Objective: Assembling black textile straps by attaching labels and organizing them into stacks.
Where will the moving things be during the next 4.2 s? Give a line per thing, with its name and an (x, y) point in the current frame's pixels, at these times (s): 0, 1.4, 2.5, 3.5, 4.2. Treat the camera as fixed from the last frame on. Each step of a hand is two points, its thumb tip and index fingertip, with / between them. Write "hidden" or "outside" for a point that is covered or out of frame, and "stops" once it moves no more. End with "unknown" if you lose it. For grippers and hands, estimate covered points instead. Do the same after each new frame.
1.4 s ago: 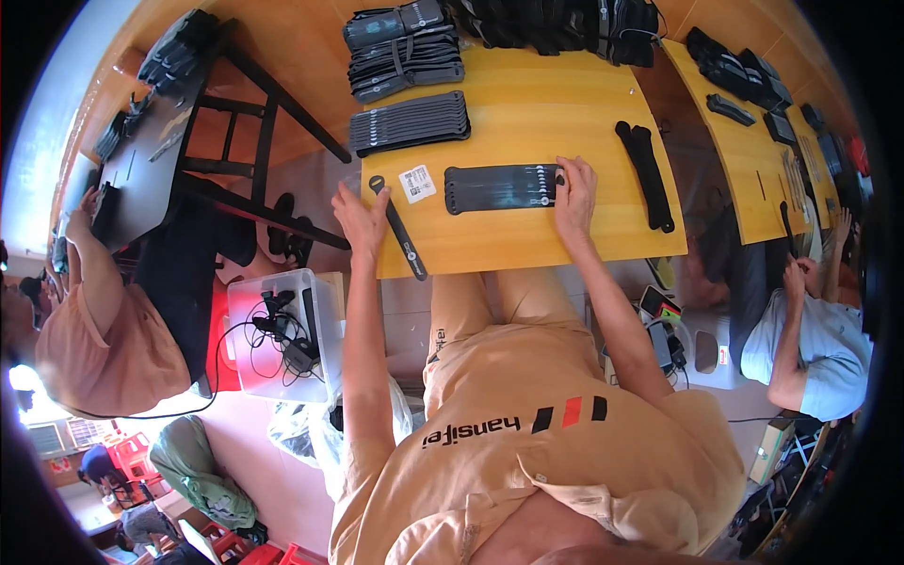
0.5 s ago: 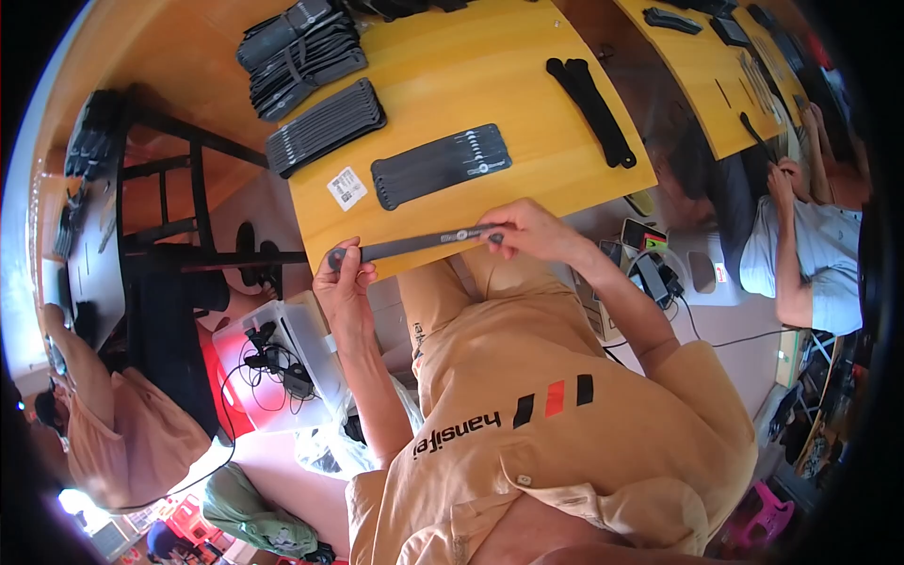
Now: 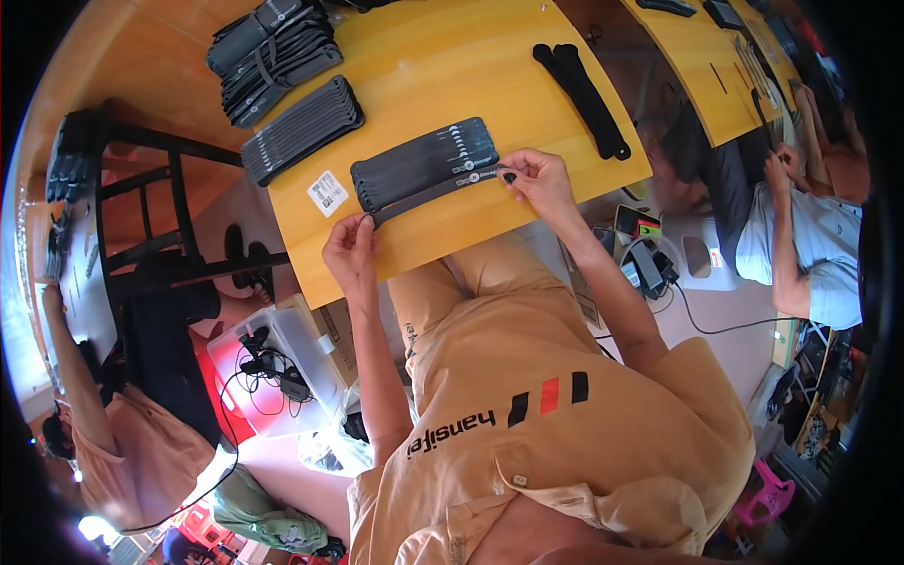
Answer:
left hand: (367, 219)/(367, 218) (368, 207)/(365, 209) (366, 204)/(360, 207) (417, 179)/(385, 147) (345, 161)/(337, 184)
right hand: (501, 177)/(498, 172) (501, 166)/(500, 160) (504, 160)/(502, 155) (454, 167)/(468, 125) (512, 147)/(507, 130)

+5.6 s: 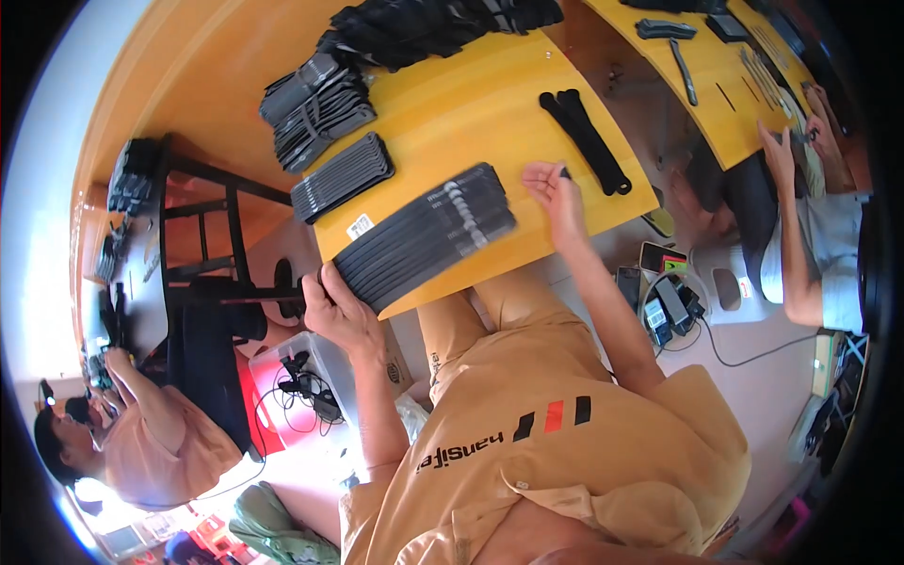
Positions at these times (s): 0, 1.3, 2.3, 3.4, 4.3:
flat row of overlapping black straps: (422, 237) (448, 249) (391, 294) (326, 182) (322, 182)
left hand: (334, 263)/(341, 271) (385, 273)/(399, 268) (364, 273)/(382, 257) (296, 209)/(292, 208) (325, 179)/(307, 164)
right hand: (556, 163)/(527, 168) (521, 174)/(504, 191) (453, 346)/(437, 304) (365, 143)/(375, 134) (347, 172)/(337, 146)

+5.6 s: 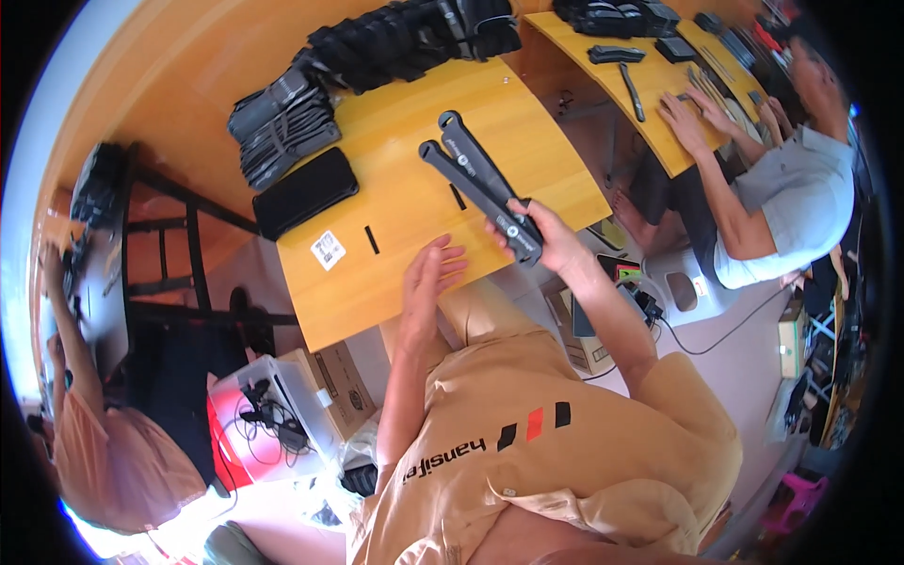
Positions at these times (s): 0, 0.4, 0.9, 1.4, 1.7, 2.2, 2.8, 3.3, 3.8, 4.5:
thick bunch of black straps: (480, 186) (423, 205) (420, 217) (412, 231) (417, 233) (420, 238) (424, 239) (419, 229) (428, 243) (397, 261)
left hand: (436, 248)/(445, 237) (482, 275)/(446, 241) (471, 280)/(453, 253) (471, 295)/(454, 263) (472, 296)/(460, 268) (472, 300)/(463, 264) (475, 310)/(461, 266) (471, 295)/(459, 260) (467, 310)/(464, 273) (449, 309)/(445, 276)
right hand: (515, 198)/(492, 212) (455, 242)/(441, 221) (452, 264)/(447, 228) (448, 279)/(440, 240) (453, 275)/(437, 244) (454, 276)/(438, 257) (462, 285)/(444, 252) (460, 282)/(443, 247) (476, 291)/(448, 260) (457, 307)/(440, 259)

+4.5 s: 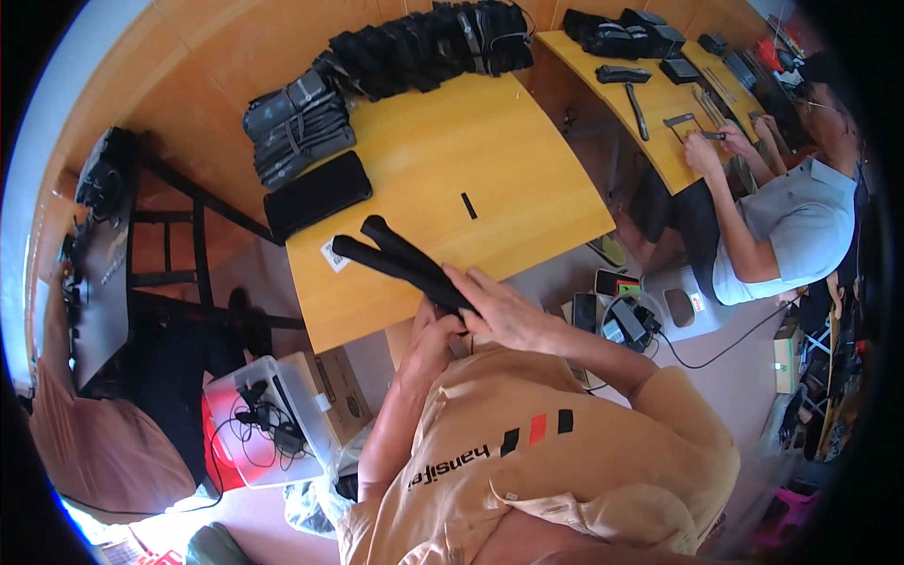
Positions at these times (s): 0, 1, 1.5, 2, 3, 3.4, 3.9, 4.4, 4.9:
thick bunch of black straps: (410, 266) (430, 305) (429, 294) (563, 174) (539, 159) stops
thin bunch of black straps: hidden (447, 317) (436, 276) (267, 333) (379, 283) (384, 286) (373, 280) (375, 273) (381, 272)
left hand: (458, 315)/(454, 283) (465, 348)/(482, 348) (442, 311)/(459, 344) (264, 360)/(285, 385) (410, 299)/(411, 296) (398, 293)/(407, 285) (403, 292)/(413, 285) (437, 305)/(419, 279) (441, 309)/(424, 281)
right hand: (466, 313)/(451, 265) (497, 339)/(465, 301) (492, 319)/(468, 287) (612, 187)/(605, 198) (433, 320)/(428, 297) (442, 307)/(432, 297) (459, 287)/(449, 281) (464, 305)/(453, 297) (465, 304)/(458, 300)

